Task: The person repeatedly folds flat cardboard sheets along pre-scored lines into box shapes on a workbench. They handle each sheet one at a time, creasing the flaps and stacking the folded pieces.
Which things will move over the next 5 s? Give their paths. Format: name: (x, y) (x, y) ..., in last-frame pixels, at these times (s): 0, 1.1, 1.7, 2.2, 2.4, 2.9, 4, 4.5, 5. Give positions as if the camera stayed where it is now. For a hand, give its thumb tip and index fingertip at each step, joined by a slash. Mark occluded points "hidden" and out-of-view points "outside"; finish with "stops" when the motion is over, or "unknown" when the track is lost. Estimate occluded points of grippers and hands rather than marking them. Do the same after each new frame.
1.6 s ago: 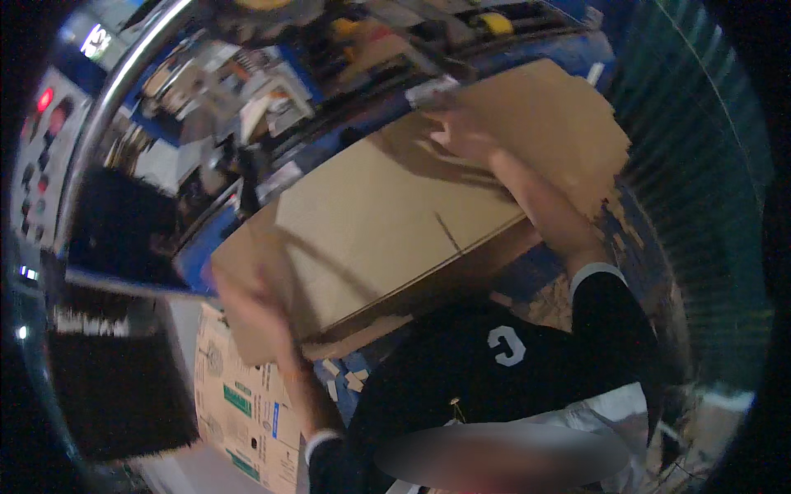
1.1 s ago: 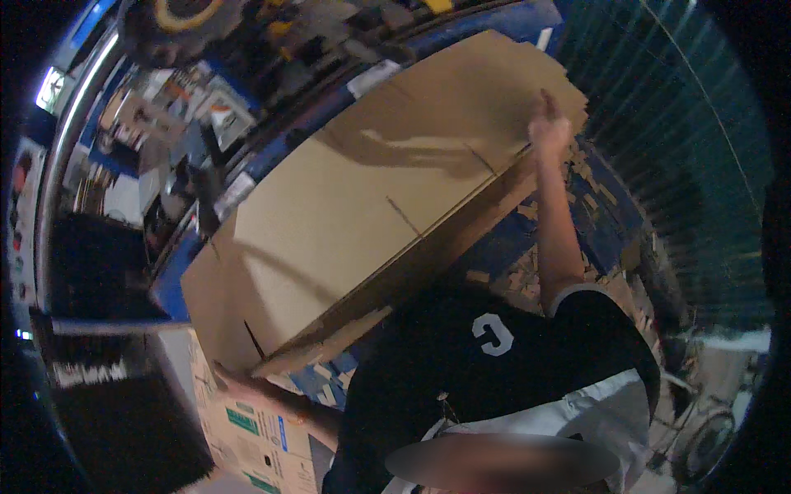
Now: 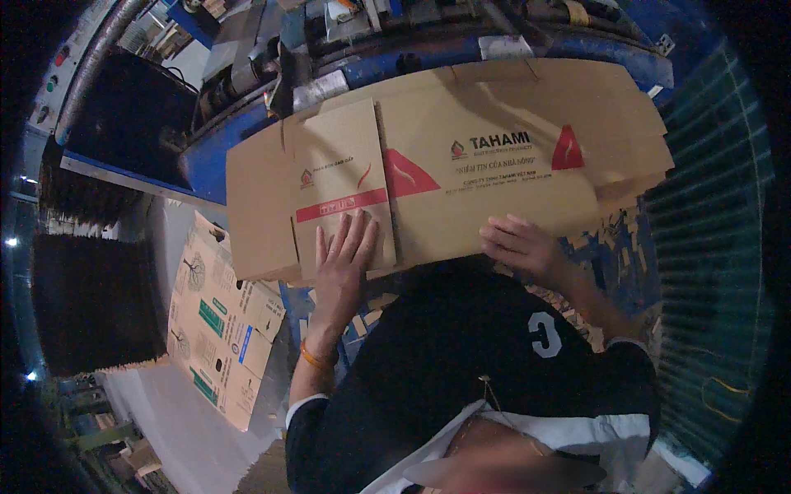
TAHAMI printed cardboard box blank: hidden (433, 152) (454, 146) (446, 158) (456, 148) (441, 163) (423, 85) hidden hidden
TAHAMI printed cardboard box blank: hidden hidden hidden hidden hidden hidden (459, 159) (459, 159) (477, 141)
left hand: (358, 258)/(373, 221) (282, 161)/(231, 161) (187, 246)/(176, 270) (235, 255)/(230, 264) (230, 252)/(217, 264) (251, 256)/(234, 243) (313, 150)/(316, 110) (303, 227)/(278, 205) (247, 264)/(241, 265)
right hand: (506, 256)/(487, 248) (500, 100)/(498, 87) (624, 137)/(650, 141) (647, 135)/(659, 145) (663, 133)/(670, 138) (603, 194)/(618, 170) (466, 122)/(455, 108) (542, 69)/(544, 59) (669, 165)/(660, 165)

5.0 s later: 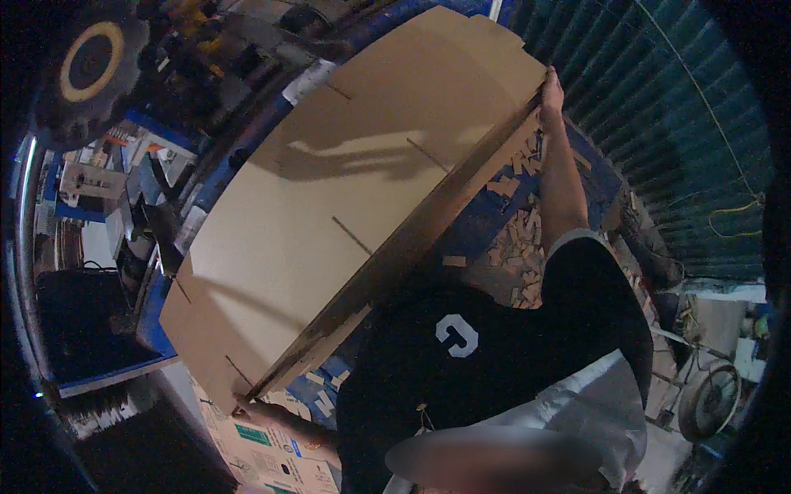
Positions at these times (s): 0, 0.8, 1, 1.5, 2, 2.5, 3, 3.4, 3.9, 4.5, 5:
TAHAMI printed cardboard box blank: (334, 191) (306, 217) (284, 210) (289, 265) (311, 248) (258, 205) (230, 120) hidden hidden hidden hidden
TAHAMI printed cardboard box blank: hidden hidden hidden hidden hidden (325, 265) (325, 265) (313, 209) (297, 219) (307, 251) (311, 233)
left hand: (235, 393)/(233, 395) (187, 411)/(181, 411) (186, 399)/(181, 386) (237, 404)/(221, 401) (295, 365)/(295, 337) (230, 323)/(213, 292) (201, 295)/(158, 303) (221, 388)/(218, 399) (210, 407)/(202, 413) (253, 383)/(237, 374) (282, 347)/(273, 315)
right hand: (550, 66)/(542, 71) (539, 63)/(549, 66) (518, 46)/(511, 42) (486, 177)/(485, 145) (401, 272)/(374, 265) (341, 191)/(309, 188) (270, 146)/(257, 114) (492, 89)/(520, 74) (506, 44)/(526, 33) (406, 283)/(376, 281) (386, 265)/(358, 259)

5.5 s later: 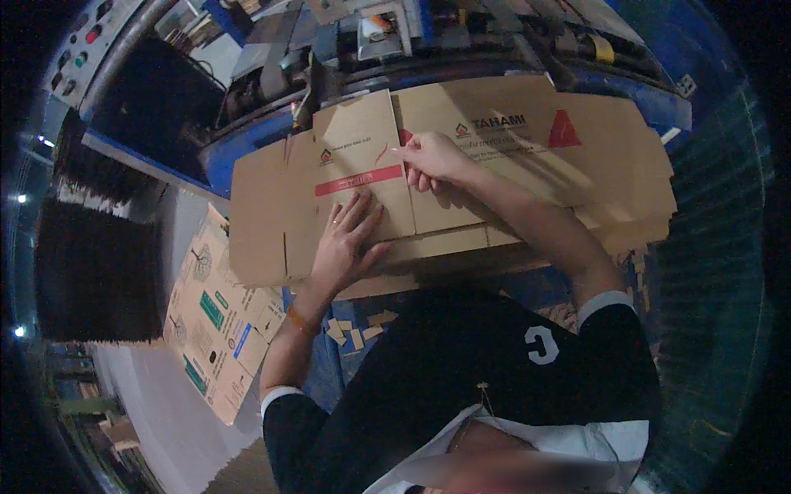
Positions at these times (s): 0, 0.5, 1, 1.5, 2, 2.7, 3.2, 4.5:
TAHAMI printed cardboard box blank: (433, 161) (426, 163) (443, 157) (442, 156) (449, 160) (439, 84) hidden hidden
TAHAMI printed cardboard box blank: hidden hidden hidden hidden hidden (447, 189) (456, 181) (451, 162)
left hand: (379, 243)/(376, 206) (322, 157)/(317, 161) (335, 142)/(337, 152) (336, 140)/(337, 152) (358, 152)/(337, 142) (345, 119)/(353, 92) (246, 239)/(214, 258) (217, 250)/(196, 264)
right hand: (401, 152)/(409, 166) (402, 143)/(398, 142) (407, 144)/(419, 136) (409, 147)/(421, 138) (544, 212)/(552, 168) (528, 128)/(528, 99) (626, 185)/(651, 179) (675, 149)/(688, 147)

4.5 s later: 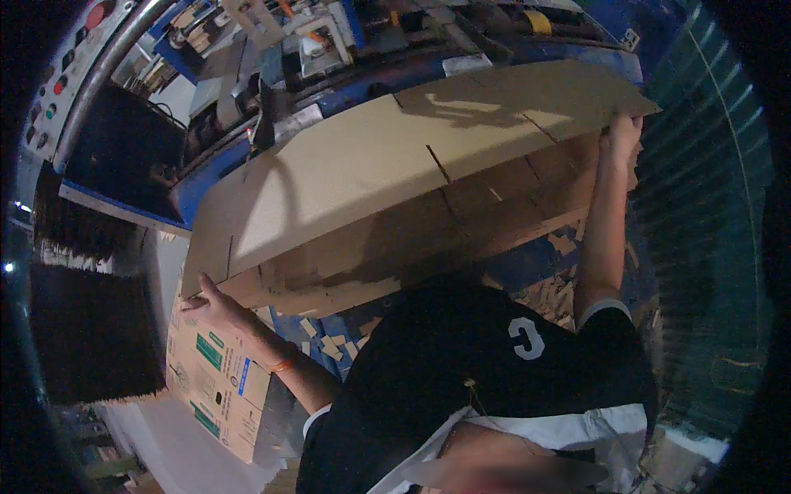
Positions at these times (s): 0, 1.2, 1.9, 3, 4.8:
TAHAMI printed cardboard box blank: (402, 154) (400, 131) hidden hidden hidden
TAHAMI printed cardboard box blank: hidden (418, 213) (418, 213) (402, 191) hidden
left hand: (199, 281)/(181, 299) (300, 204)/(310, 169) (220, 233)/(198, 235) (232, 310)/(213, 297) (237, 292)/(225, 297)
right hand: (624, 97)/(637, 92) (453, 180)/(434, 139) (578, 105)/(585, 103) (469, 241)/(457, 211) (618, 119)/(625, 120)

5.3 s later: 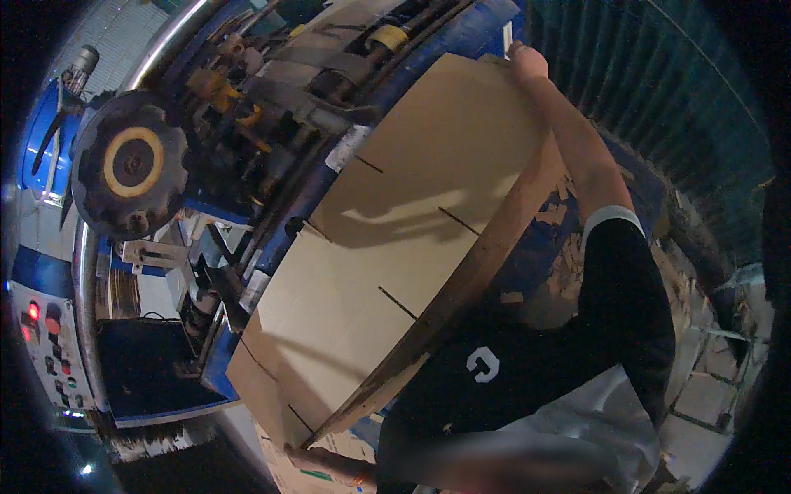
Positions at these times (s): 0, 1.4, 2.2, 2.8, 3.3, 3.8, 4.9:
TAHAMI printed cardboard box blank: (377, 247) (360, 307) (361, 304) (301, 238) hidden hidden hidden
TAHAMI printed cardboard box blank: hidden hidden hidden (371, 291) (371, 291) (361, 272) (363, 289)
left hand: (286, 446)/(281, 440) (329, 412)/(313, 403) (358, 389)/(346, 363) (276, 325)/(256, 302) (281, 427)/(274, 447) (266, 448)/(261, 449) (337, 392)/(328, 371)
right hand: (509, 57)/(512, 51) (453, 332)/(429, 336) (446, 322)/(422, 324) (360, 244)/(343, 254) (396, 182)/(395, 166) (525, 121)/(542, 99) (440, 306)/(416, 309)

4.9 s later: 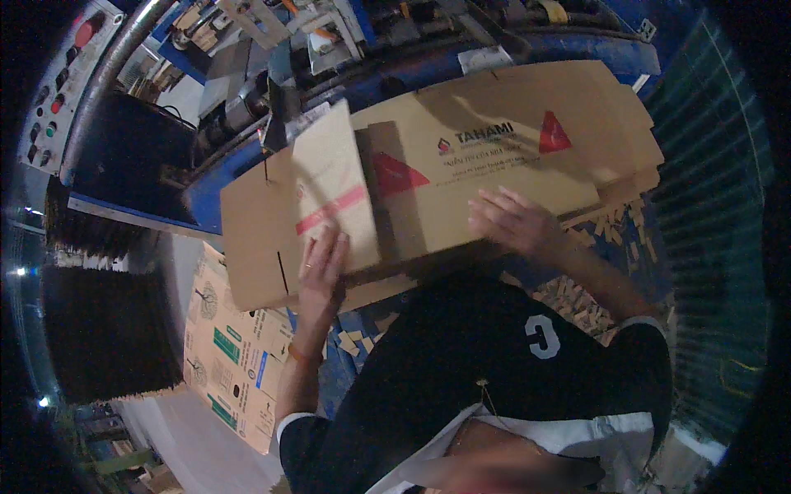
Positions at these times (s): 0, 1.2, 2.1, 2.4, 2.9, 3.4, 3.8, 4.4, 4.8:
TAHAMI printed cardboard box blank: hidden (430, 166) (439, 159) (432, 177) (440, 169) (404, 84) (397, 85) hidden hidden
TAHAMI printed cardboard box blank: hidden hidden hidden hidden hidden (434, 186) (434, 186) (431, 165) (427, 168)
left hand: (337, 262)/(347, 232) (243, 272)/(228, 286) (231, 273)/(231, 263) (291, 281)/(278, 267) (350, 259)/(361, 222) (305, 133)/(302, 99) (262, 210)/(221, 210) (257, 284)/(231, 300) (228, 280)/(218, 284)
right hand: (491, 231)/(472, 220) (565, 113)/(584, 106) (651, 110)/(657, 104) (548, 223)/(536, 203) (494, 230)/(471, 210) (420, 122)/(407, 96) (444, 124)/(436, 105) (601, 71)/(620, 71) (626, 88)/(631, 90)

